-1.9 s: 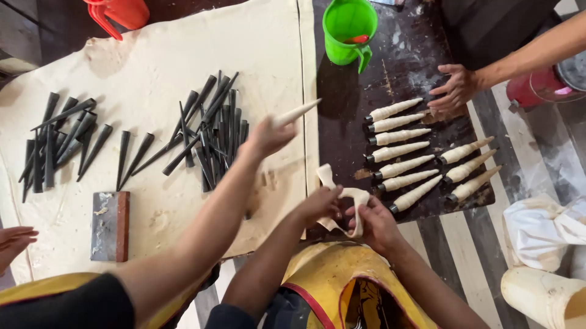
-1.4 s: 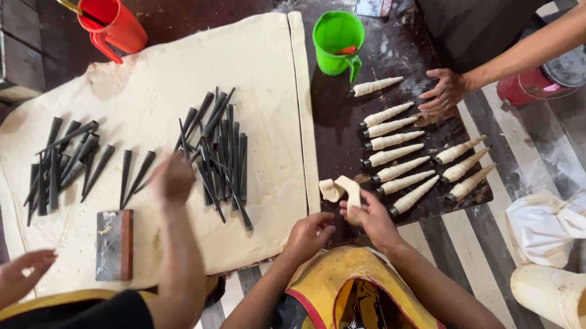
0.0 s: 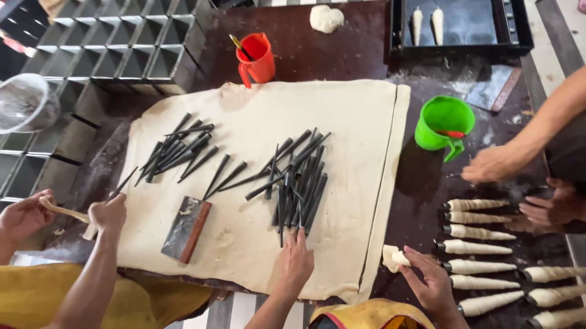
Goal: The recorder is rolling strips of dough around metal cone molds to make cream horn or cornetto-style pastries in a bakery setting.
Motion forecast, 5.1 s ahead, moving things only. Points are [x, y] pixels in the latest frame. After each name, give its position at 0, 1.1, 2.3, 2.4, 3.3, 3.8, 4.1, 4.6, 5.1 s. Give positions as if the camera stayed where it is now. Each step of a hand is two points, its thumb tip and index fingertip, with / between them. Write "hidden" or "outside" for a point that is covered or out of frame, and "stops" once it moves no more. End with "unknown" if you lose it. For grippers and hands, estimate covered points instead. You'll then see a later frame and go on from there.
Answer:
black metal cone mold: [300, 218] [384, 252] [395, 248] [400, 249] [392, 244] [398, 245] [402, 243] stops
strip of dough: [396, 259] [401, 255] [408, 254] stops
left hand: [311, 250]/[300, 228] [372, 259]/[376, 250] [381, 261]/[388, 254] [381, 260]/[387, 255] [382, 254]/[387, 247] [377, 253]/[385, 249] [373, 248]/[378, 245] [371, 240]/[376, 242] [376, 240]/[382, 243]
right hand: [402, 267]/[404, 253] [408, 245]/[400, 242] [412, 240]/[402, 235] [413, 240]/[402, 233] [408, 243]/[397, 237] [411, 241]/[402, 234] [412, 244]/[402, 235] stops

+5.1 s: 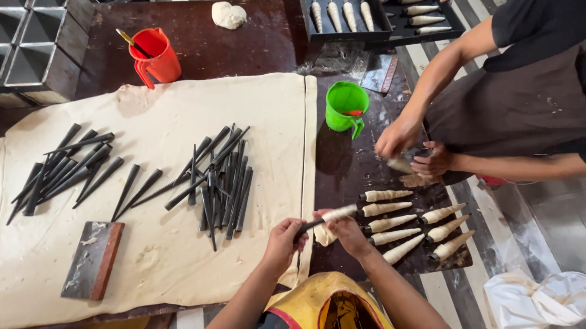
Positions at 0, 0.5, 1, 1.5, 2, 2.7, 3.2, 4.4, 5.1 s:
black metal cone mold: [324, 219] [326, 219] [339, 206] [335, 214] [329, 221] [331, 220] [333, 222] [336, 208] [339, 212]
strip of dough: [328, 228] [330, 226] [340, 210] [338, 216] [335, 221] [336, 220] [336, 221] [336, 208] [339, 212]
left hand: [300, 222]/[306, 224] [301, 220]/[305, 221] [310, 207]/[314, 206] [313, 222]/[312, 217] [297, 222]/[301, 224] [302, 221]/[305, 222] [302, 219]/[305, 222] [310, 223]/[309, 222] [309, 221]/[309, 223]
right hand: [329, 221]/[321, 213] [326, 220]/[319, 214] [330, 221]/[323, 219] [335, 216]/[326, 205] [322, 224]/[315, 215] stops

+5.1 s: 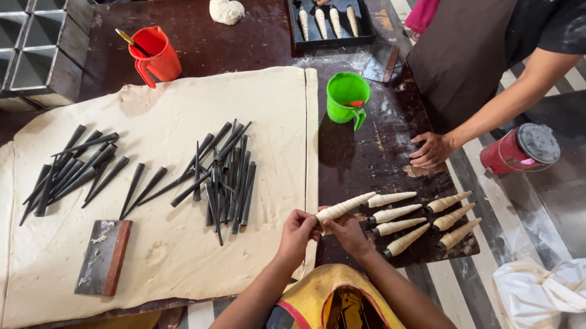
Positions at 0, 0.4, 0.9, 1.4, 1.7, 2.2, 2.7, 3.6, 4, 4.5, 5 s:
black metal cone mold: [342, 207] [340, 202] [331, 193] [335, 196] [322, 198] [334, 201] [373, 208] [383, 194] [383, 194] [383, 194] hidden
strip of dough: [342, 207] [340, 202] [331, 193] [335, 196] [322, 198] [334, 201] [373, 208] [383, 194] [383, 194] [383, 194] hidden
black metal cone mold: hidden hidden hidden hidden hidden hidden hidden hidden [238, 134] [185, 157] [279, 204]
left hand: [313, 217]/[312, 219] [318, 220]/[313, 217] [314, 218]/[310, 217] [316, 215]/[308, 215] [324, 219]/[316, 210] [321, 215]/[320, 205] [371, 220]/[368, 204] [269, 187]/[266, 176] [248, 160]/[247, 154] [196, 153]/[183, 142] [281, 226]/[279, 210]
right hand: [325, 220]/[320, 210] [327, 219]/[320, 208] [326, 215]/[319, 213] [327, 217]/[323, 217] [315, 232]/[312, 221] [327, 242]/[322, 230] [349, 236]/[343, 238] [352, 235]/[345, 231] [327, 239]/[322, 235] [345, 134]/[346, 120] [360, 90]/[362, 84]

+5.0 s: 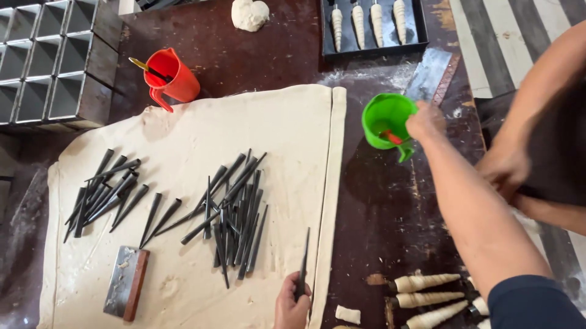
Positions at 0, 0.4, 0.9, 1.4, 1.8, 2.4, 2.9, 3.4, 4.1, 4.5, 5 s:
black metal cone mold: [303, 267] [306, 271] [296, 282] [287, 268] [307, 286] [318, 324] [333, 313] [325, 284] [321, 316] [315, 321] outside
long strip of dough: [331, 206] [331, 206] [342, 189] [340, 212] [330, 243] [316, 299] [321, 297] [321, 299] [326, 308] [326, 311] [332, 305]
green plastic jug: [389, 123] [405, 117] stops
left hand: [304, 295]/[303, 274] [310, 296]/[310, 282] [302, 290]/[302, 291] [306, 282]/[300, 274] [317, 298]/[310, 301] outside/[313, 325] [325, 322]/[322, 313] [325, 304]/[316, 302] outside/[306, 316] outside/[305, 316] outside
right hand: [412, 116]/[415, 106] [371, 81]/[370, 75] [344, 104]/[352, 99] [325, 260]/[320, 250] [317, 278]/[313, 257] outside/[306, 319] [317, 315]/[314, 312] [320, 304]/[312, 295] [339, 308]/[333, 294] [341, 304]/[335, 291] [343, 298]/[336, 294]

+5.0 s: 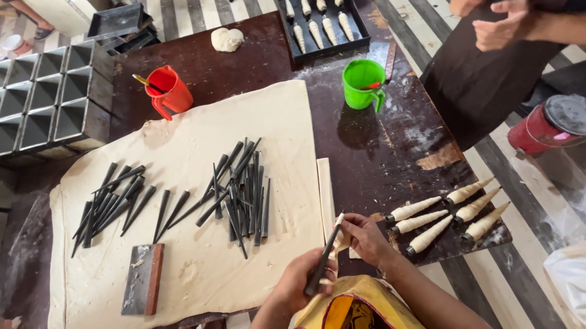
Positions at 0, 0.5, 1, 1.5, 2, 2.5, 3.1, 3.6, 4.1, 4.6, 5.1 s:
black metal cone mold: [324, 257] [324, 253] [329, 236] [336, 245] [341, 234] [334, 236] [335, 236] [330, 233] [333, 230] [341, 229] [344, 230]
long strip of dough: [337, 242] [335, 236] [334, 241] [346, 238] [342, 234] [340, 227] [340, 230] [338, 226] [339, 225] [344, 229] [347, 229]
left hand: [320, 252]/[334, 254] [316, 255]/[331, 254] [320, 254]/[321, 243] [335, 257]/[330, 248] [329, 252]/[325, 254] [322, 245]/[321, 247] [320, 248]/[319, 250] [310, 244]/[314, 246] [306, 238]/[314, 244] [310, 237]/[315, 239] [312, 236]/[318, 238]
right hand: [344, 220]/[338, 219] [340, 222]/[331, 220] [338, 233]/[330, 221] [346, 234]/[337, 226] [343, 235]/[334, 229] [339, 232]/[330, 228] [337, 234]/[328, 230] [331, 234]/[324, 231] [328, 237]/[322, 230] stops

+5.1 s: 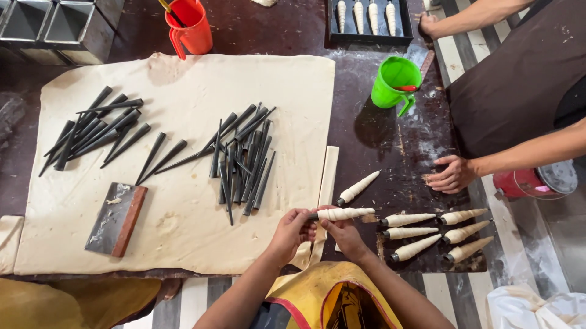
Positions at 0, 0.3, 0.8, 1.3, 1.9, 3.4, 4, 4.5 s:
black metal cone mold: [340, 215] [340, 214] [341, 213] [341, 206] [345, 201] [332, 174] [355, 158] [357, 166]
long strip of dough: [342, 215] [343, 214] [344, 213] [343, 206] [345, 201] [333, 174] [355, 158] [359, 164]
leftover length of dough: hidden hidden hidden hidden [294, 245] [294, 245] [294, 245] [315, 205]
left hand: [306, 211]/[310, 215] [308, 211]/[310, 216] [310, 211]/[312, 216] [310, 210]/[312, 210] [312, 206]/[313, 207] [320, 191]/[318, 179] [345, 172]/[343, 160] [265, 182]/[263, 174]
right hand: [321, 221]/[316, 210] [322, 221]/[318, 211] [320, 222]/[316, 213] [320, 217]/[316, 206] [319, 215]/[314, 203] [318, 196]/[311, 189] [335, 208]/[334, 203] [318, 203]/[318, 201]

